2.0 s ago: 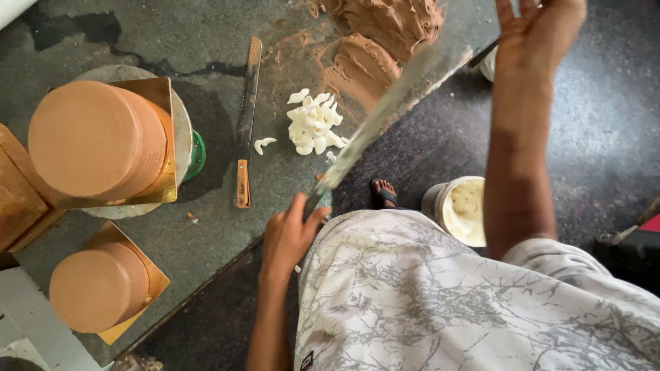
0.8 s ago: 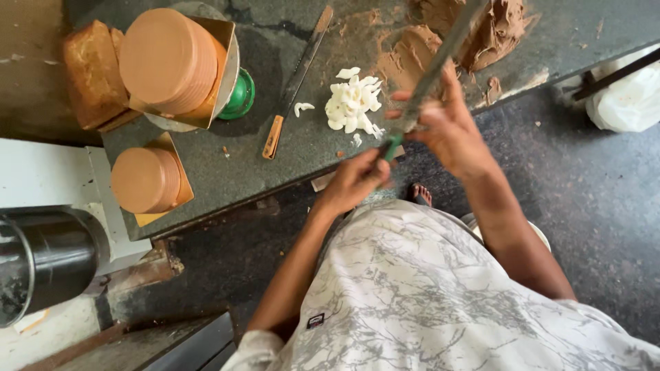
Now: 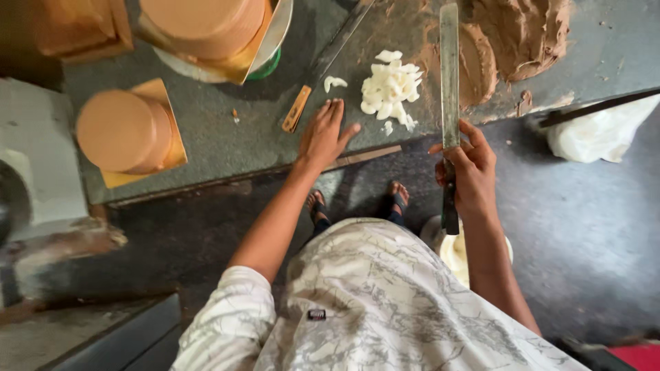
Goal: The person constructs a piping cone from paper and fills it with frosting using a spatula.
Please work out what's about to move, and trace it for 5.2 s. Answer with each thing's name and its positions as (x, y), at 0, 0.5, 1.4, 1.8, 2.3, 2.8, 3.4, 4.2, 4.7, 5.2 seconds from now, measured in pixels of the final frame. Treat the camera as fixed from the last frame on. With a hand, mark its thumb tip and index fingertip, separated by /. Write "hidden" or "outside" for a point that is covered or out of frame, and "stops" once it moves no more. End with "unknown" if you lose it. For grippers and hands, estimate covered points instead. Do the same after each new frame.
green-handled metal spatula: (450, 118) (440, 159) (354, 157) (414, 141) (420, 127) (408, 123) (386, 139) (391, 127) (397, 126) (409, 120)
wooden-handled serrated knife: (327, 60) (327, 60) (298, 78) (301, 77) (303, 78) (297, 75) (289, 81) (291, 68) (298, 58) (299, 67)
mound of white frosting: (391, 89) (391, 89) (391, 89) (390, 99) (392, 90) (384, 92) (371, 99) (373, 89) (378, 88) (377, 96)
left hand: (358, 124)/(339, 101) (270, 145)/(255, 133) (264, 136)/(243, 128) (266, 134)/(248, 129) (267, 134)/(249, 130) (261, 132)/(245, 129) (255, 133)/(238, 129) stops
right hand: (450, 145)/(452, 122) (438, 184)/(450, 159) (376, 181)/(368, 154) (441, 167)/(425, 147) (420, 147)/(423, 126) (411, 148)/(411, 142) (396, 162)/(396, 156) (395, 145)/(400, 143) (407, 151)/(406, 146) (414, 140)/(414, 136)

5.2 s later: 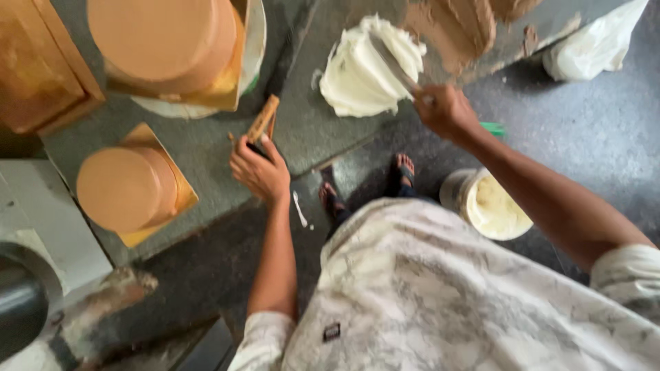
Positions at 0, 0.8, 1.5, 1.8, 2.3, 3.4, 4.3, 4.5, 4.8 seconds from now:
green-handled metal spatula: (410, 85) (389, 126) (418, 91) (413, 98) (417, 122) (437, 94) (439, 99) (435, 94) (387, 131)
wooden-handled serrated knife: (286, 62) (293, 69) (295, 62) (294, 61) (288, 62) (288, 63) (288, 71) (283, 71) (292, 78)
mound of white frosting: (369, 68) (374, 75) (373, 78) (373, 79) (372, 71) (375, 68) (376, 74) (378, 70) (354, 103)
left hand: (264, 137)/(244, 137) (266, 142)/(246, 142) (266, 140)/(245, 141) (267, 141)/(248, 142) (265, 141)/(247, 142) (264, 141)/(246, 142) (263, 140)/(247, 141) (266, 145)/(250, 146) (272, 144)/(255, 145)
right hand: (421, 103)/(420, 99) (406, 134)/(404, 132) (423, 110)/(420, 103) (425, 118)/(417, 106) (438, 142)/(427, 122) (467, 114)/(453, 95) (469, 108)/(458, 93) (458, 117)/(448, 108) (404, 146)/(398, 129)

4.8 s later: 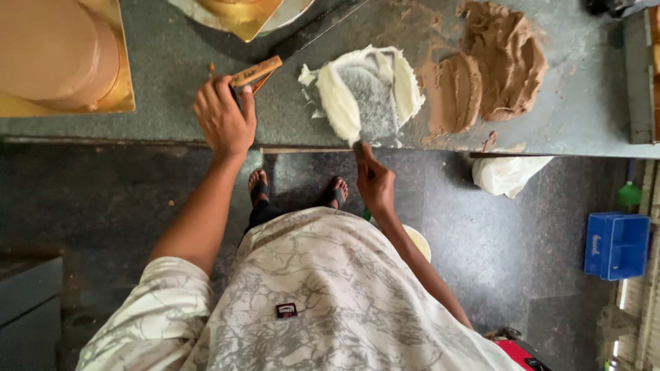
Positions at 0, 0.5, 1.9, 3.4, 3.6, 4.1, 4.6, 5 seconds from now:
green-handled metal spatula: (355, 141) (400, 143) (476, 124) (424, 132) (404, 130) (359, 146) (412, 120) (342, 131)
wooden-handled serrated knife: (303, 36) (304, 37) (311, 21) (307, 36) (307, 35) (309, 30) stops
mound of white frosting: (340, 100) (373, 100) (476, 75) (475, 82) stops
right hand: (362, 162)/(364, 145) (414, 159)/(413, 141) (470, 142)/(479, 128) (424, 165)/(434, 146) (404, 169)/(415, 150) (368, 171)/(373, 152) (410, 139)/(420, 124) (353, 158)/(358, 140)

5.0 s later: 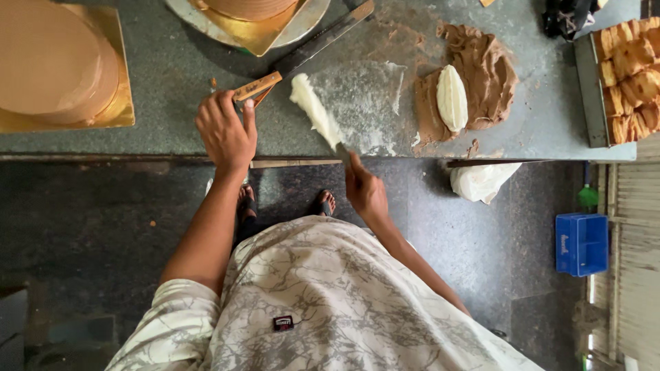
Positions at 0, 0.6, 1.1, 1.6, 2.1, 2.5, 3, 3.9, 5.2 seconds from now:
green-handled metal spatula: (338, 146) (553, 157) (563, 157) (414, 138) (418, 130) (336, 135) (471, 115) (517, 187) (436, 102)
wooden-handled serrated knife: (305, 52) (331, 32) (344, 34) (333, 27) (309, 38) (308, 33) (373, 53) stops
left hand: (250, 101)/(231, 93) (256, 80)/(237, 70) (265, 77)/(244, 67) (259, 79)/(238, 70) (247, 87)/(228, 77) (247, 84)/(226, 73) (342, 120)/(334, 113) (409, 195)/(387, 207) (354, 143)/(331, 117)
right hand: (350, 171)/(353, 154) (519, 198)/(539, 182) (529, 183)/(551, 174) (401, 173)/(406, 154) (414, 162)/(419, 144) (348, 170)/(350, 147) (437, 154)/(455, 136) (541, 156)/(526, 157) (417, 200)/(430, 203)

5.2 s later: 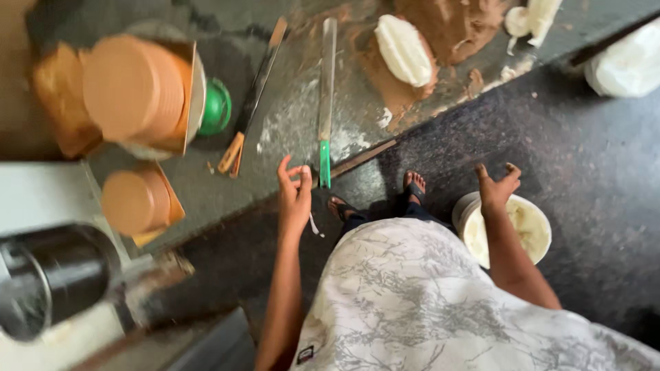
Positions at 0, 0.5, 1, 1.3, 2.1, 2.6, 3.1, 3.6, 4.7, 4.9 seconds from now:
left hand: (307, 174)/(287, 160) (296, 219)/(280, 204) (310, 218)/(304, 206) (332, 207)/(324, 194) (376, 198)/(360, 185) (329, 231)/(329, 227) (301, 287)/(302, 286) (231, 306)/(231, 306) (76, 244)/(73, 238) (23, 227)/(16, 221)
right hand: (478, 164)/(507, 158) (453, 143)/(452, 140) (481, 125)/(484, 132) (552, 72)/(561, 68) (514, 166)/(517, 134) (343, 220)/(321, 205) (292, 250)/(277, 246) (198, 282)/(188, 283) (190, 221)/(190, 212) (183, 204)/(183, 197)

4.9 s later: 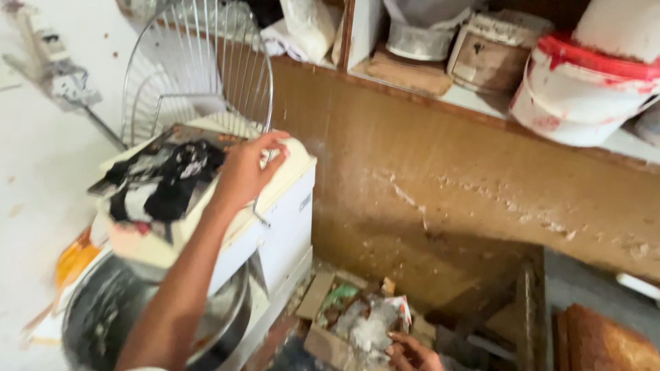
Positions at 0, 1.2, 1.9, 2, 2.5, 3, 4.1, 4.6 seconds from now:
white paper sheet: hidden hidden outside outside (379, 174) (429, 239) outside outside
left hand: (283, 156)/(283, 139) (315, 16)/(320, 7) outside outside (354, 142)/(354, 129) (407, 280)/(418, 229) outside outside
right hand: (394, 346)/(393, 333) (317, 292)/(320, 282) (310, 263)/(314, 257) (314, 250)/(322, 241) (420, 238)/(389, 208) (467, 257)/(454, 251) outside outside

